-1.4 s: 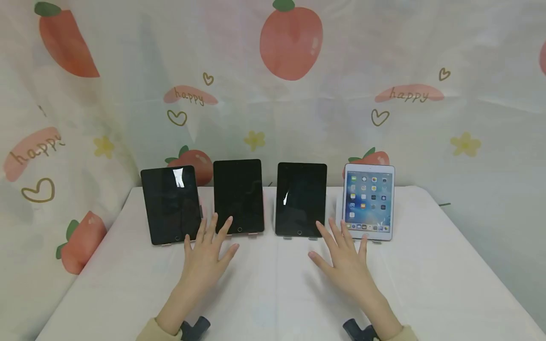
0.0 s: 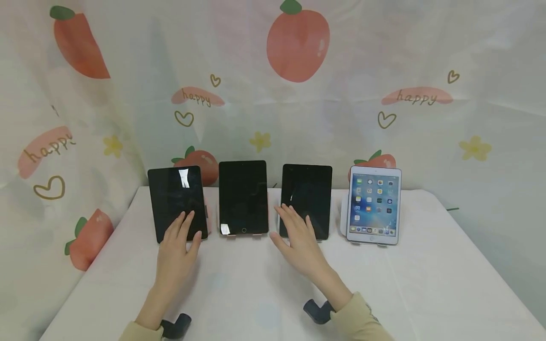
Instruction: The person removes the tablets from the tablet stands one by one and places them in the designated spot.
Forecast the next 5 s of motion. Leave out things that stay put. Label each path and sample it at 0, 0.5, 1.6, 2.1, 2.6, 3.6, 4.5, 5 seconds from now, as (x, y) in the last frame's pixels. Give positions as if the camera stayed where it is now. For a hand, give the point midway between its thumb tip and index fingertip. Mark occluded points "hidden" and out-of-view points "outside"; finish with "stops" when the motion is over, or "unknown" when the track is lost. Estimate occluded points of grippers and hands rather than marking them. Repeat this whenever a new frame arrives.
left hand: (207, 223) (196, 216) (175, 204) (167, 196) (162, 187) (161, 183) (158, 184) (155, 187)
right hand: (283, 220) (265, 215) (229, 200) (218, 191) (214, 183) (210, 179) (210, 181) (209, 184)

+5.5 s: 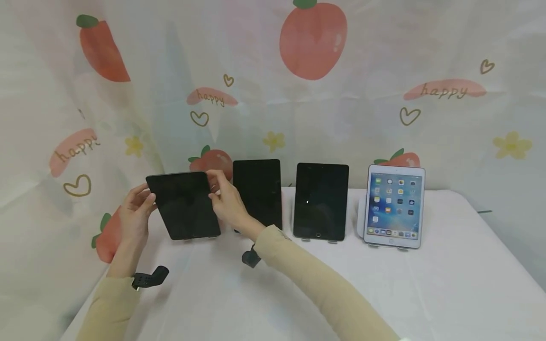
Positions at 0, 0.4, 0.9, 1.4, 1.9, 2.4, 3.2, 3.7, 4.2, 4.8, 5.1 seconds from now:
black tablet: (184, 206) (181, 215) (181, 227) (180, 243) (182, 256) (182, 265) (182, 273) (184, 279) (184, 283) (184, 286) (184, 287)
left hand: (164, 188) (160, 194) (159, 204) (161, 214) (166, 223) (169, 231) (174, 239) (177, 245) (176, 248) (174, 253) (176, 255)
right hand: (219, 183) (217, 191) (218, 202) (218, 216) (220, 226) (222, 234) (223, 242) (224, 248) (225, 251) stops

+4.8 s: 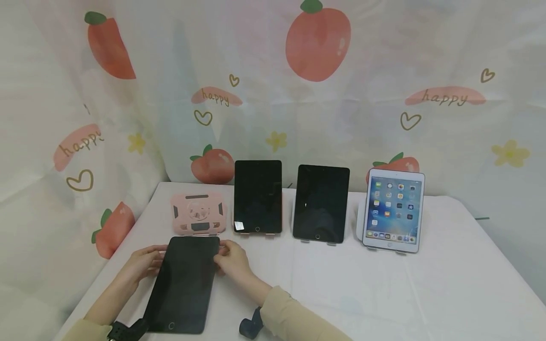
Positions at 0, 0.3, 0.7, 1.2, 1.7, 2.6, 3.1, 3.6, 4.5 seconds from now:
left hand: (174, 251) (175, 252) (178, 252) (179, 252) (182, 248) (211, 222) (222, 209) (230, 200) (239, 183)
right hand: (227, 250) (228, 251) (228, 255) (230, 253) (229, 252) (245, 231) (259, 218) (274, 204) (289, 186)

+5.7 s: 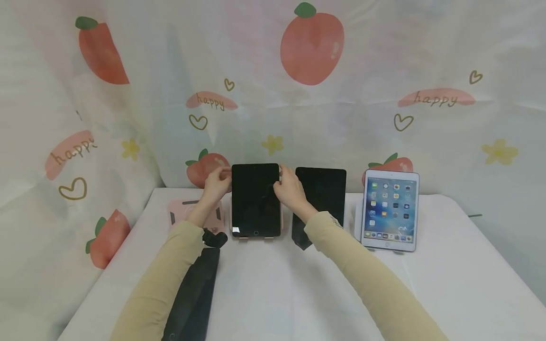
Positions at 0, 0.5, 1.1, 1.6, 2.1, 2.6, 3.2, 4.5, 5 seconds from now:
black tablet: (256, 200) (256, 200) (256, 201) (256, 200) (255, 201) (255, 202) (253, 204) (250, 236) (253, 253)
left hand: (241, 172) (241, 172) (242, 172) (240, 171) (239, 172) (238, 174) (235, 178) (227, 207) (231, 218)
right hand: (288, 171) (289, 171) (288, 171) (287, 170) (287, 171) (288, 173) (287, 176) (289, 206) (293, 220)

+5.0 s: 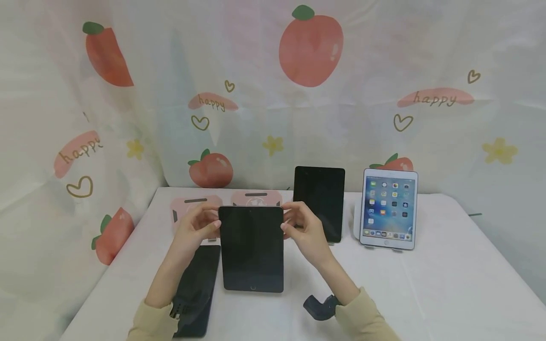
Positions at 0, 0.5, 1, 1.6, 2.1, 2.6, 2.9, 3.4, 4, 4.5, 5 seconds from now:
black tablet: (252, 249) (251, 262) (251, 267) (251, 271) (251, 274) (251, 277) (251, 280) (251, 283) stops
left hand: (231, 215) (232, 225) (234, 228) (236, 230) (237, 233) (236, 236) (235, 238) (236, 243) (238, 245) (238, 242) (239, 240)
right hand: (291, 217) (291, 226) (291, 231) (291, 232) (290, 234) (291, 239) (290, 242) stops

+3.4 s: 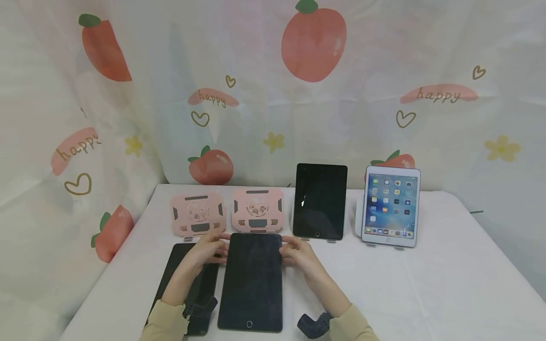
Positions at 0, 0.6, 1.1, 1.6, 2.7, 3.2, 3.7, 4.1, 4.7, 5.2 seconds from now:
left hand: (237, 241) (239, 243) (239, 239) (240, 238) (273, 232) (284, 219) (287, 208) (294, 197) (298, 183) (304, 176)
right hand: (291, 245) (292, 246) (292, 246) (294, 244) (319, 224) (334, 212) (347, 201) (357, 192) (361, 181) (359, 176)

